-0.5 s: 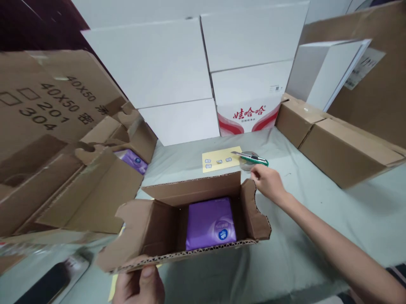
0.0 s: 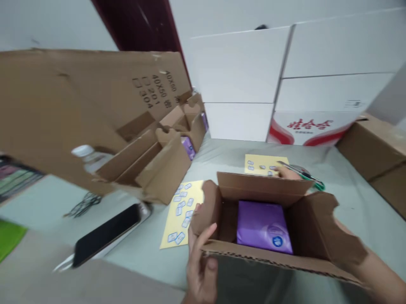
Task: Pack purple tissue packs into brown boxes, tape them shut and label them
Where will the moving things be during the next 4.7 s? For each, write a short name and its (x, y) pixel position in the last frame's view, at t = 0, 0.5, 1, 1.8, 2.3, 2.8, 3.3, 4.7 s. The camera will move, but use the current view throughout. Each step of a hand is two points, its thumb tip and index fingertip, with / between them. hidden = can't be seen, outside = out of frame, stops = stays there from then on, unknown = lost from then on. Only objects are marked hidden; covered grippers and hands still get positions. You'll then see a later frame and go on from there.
brown cardboard box: (270, 226) (277, 221) (258, 220) (255, 223) (260, 221) (270, 222) (277, 239) (285, 248)
roll of clear tape: (296, 175) (296, 175) (296, 175) (296, 175) (296, 175) (305, 170) (290, 223) (305, 196)
green utility knife: (304, 175) (304, 175) (304, 175) (300, 173) (265, 181) stops
left hand: (209, 259)/(212, 233) (197, 218)/(195, 206) (216, 241)/(223, 234) (218, 217)/(232, 206) (221, 211)/(236, 207) (232, 221)/(245, 210) (246, 202)/(252, 198) (257, 243)/(260, 216)

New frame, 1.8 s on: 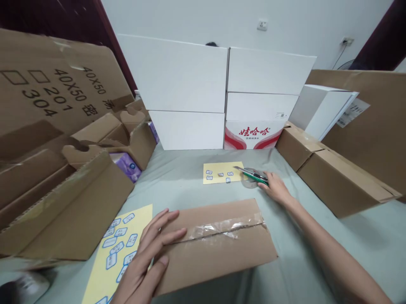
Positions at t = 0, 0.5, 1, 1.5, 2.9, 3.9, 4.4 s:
brown cardboard box: (213, 243) (216, 241) (225, 238) (230, 259) (224, 280) (225, 265) (225, 256)
roll of clear tape: (250, 178) (250, 178) (254, 174) (236, 239) (249, 204) (248, 219) (250, 223)
green utility knife: (254, 176) (226, 189) (224, 193) stops
left hand: (167, 254)/(185, 233) (169, 246)/(187, 233) (183, 254)/(198, 234) (195, 226)/(203, 219) (187, 296)/(204, 244) (209, 236)/(202, 260) (184, 234)/(179, 248)
right hand: (259, 179)/(262, 173) (235, 193)/(238, 188) (261, 178)/(257, 183) (247, 247)/(236, 248) (262, 213)/(251, 199) (256, 223)/(255, 212) (273, 229)/(257, 208)

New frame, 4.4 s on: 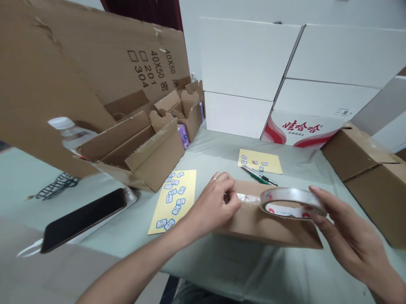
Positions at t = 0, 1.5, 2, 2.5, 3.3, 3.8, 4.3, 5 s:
roll of clear tape: (292, 203) (278, 201) (280, 205) (283, 202) (277, 200) (274, 199) (255, 159) (241, 170)
green utility knife: (259, 176) (259, 176) (259, 177) (282, 171) (270, 188) (270, 187) (289, 168) (281, 178)
left hand: (231, 193)/(230, 200) (266, 238)/(260, 202) (256, 205)/(267, 182) (273, 199)/(270, 191) (260, 190)/(256, 191) (255, 188)/(254, 189) (229, 149)/(236, 160) (237, 156)/(233, 152)
right hand: (318, 216)/(310, 189) (293, 204)/(279, 187) (260, 177)/(261, 174) (288, 175)/(274, 168) (266, 187)/(267, 189) (270, 184)/(269, 189) (286, 173)/(281, 170) (286, 181)/(285, 176)

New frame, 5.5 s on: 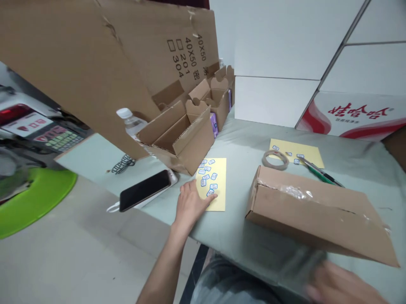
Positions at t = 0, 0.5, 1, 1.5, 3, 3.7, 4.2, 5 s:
brown cardboard box: (314, 213) (306, 211) (309, 210) (317, 217) (312, 206) (305, 196) stops
yellow sheet with many labels: (210, 183) (210, 183) (210, 183) (210, 183) (210, 183) (214, 185) (229, 198) (234, 184)
small blue-bordered label sticker: hidden hidden hidden hidden hidden hidden (231, 213) (247, 228)
left hand: (213, 194)/(197, 182) (229, 193)/(226, 176) (265, 189)/(274, 173) (258, 223)/(263, 191) (279, 173)/(278, 165) (211, 203)/(200, 193) (225, 211)/(225, 206) (224, 209)/(222, 202)
right hand: (291, 270)/(286, 247) (306, 245)/(302, 214) (344, 251)/(353, 220) (375, 240)/outside (299, 267)/(290, 257) (273, 284)/(258, 273) (239, 232)/(236, 221) (254, 237)/(248, 244)

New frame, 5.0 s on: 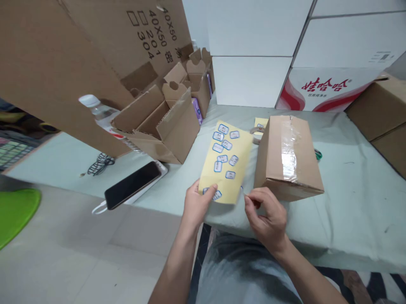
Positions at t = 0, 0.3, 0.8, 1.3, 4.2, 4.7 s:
brown cardboard box: (289, 158) (289, 158) (289, 158) (289, 158) hidden outside
yellow sheet with many labels: (225, 161) (211, 166) stops
small blue-bordered label sticker: (242, 191) (261, 200) (274, 213) (292, 199) hidden hidden
left hand: (220, 183)/(217, 180) (207, 177)/(191, 165) (268, 211)/(273, 220) (282, 198)/(284, 189) unknown
right hand: (249, 197)/(245, 203) (264, 207)/(265, 220) (280, 225)/(278, 220) (295, 202)/(294, 207) unknown

